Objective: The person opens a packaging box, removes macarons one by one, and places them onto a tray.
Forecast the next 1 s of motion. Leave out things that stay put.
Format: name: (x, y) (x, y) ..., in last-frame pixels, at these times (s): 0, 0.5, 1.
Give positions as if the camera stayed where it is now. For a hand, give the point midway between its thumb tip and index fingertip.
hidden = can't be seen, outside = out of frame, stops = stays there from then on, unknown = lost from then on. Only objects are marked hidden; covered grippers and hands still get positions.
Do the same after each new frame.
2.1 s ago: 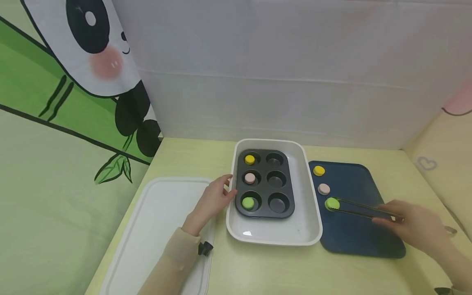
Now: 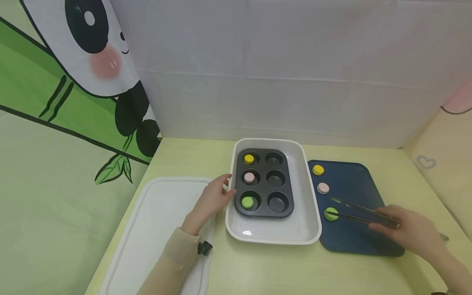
metal tongs: (376, 218) (373, 207) (363, 191)
right hand: (364, 221) (360, 209) (350, 193)

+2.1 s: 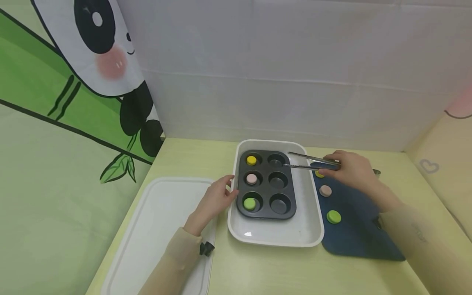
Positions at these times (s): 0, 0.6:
metal tongs: (327, 165) (304, 160)
right hand: (314, 167) (294, 161)

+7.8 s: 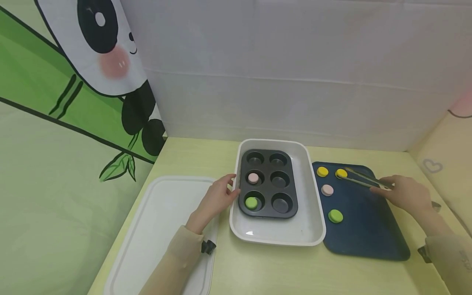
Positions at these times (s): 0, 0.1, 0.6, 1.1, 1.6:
metal tongs: (381, 186) (381, 186) (380, 182) (373, 175) (361, 170)
right hand: (367, 185) (367, 185) (365, 181) (356, 174) (344, 170)

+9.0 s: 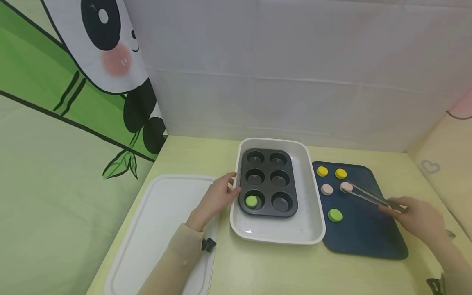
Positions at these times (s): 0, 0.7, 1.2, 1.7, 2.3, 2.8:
metal tongs: (390, 206) (389, 211) (389, 211) (388, 209) (382, 197) (363, 194)
right hand: (375, 205) (374, 211) (374, 210) (375, 207) (367, 197) (348, 193)

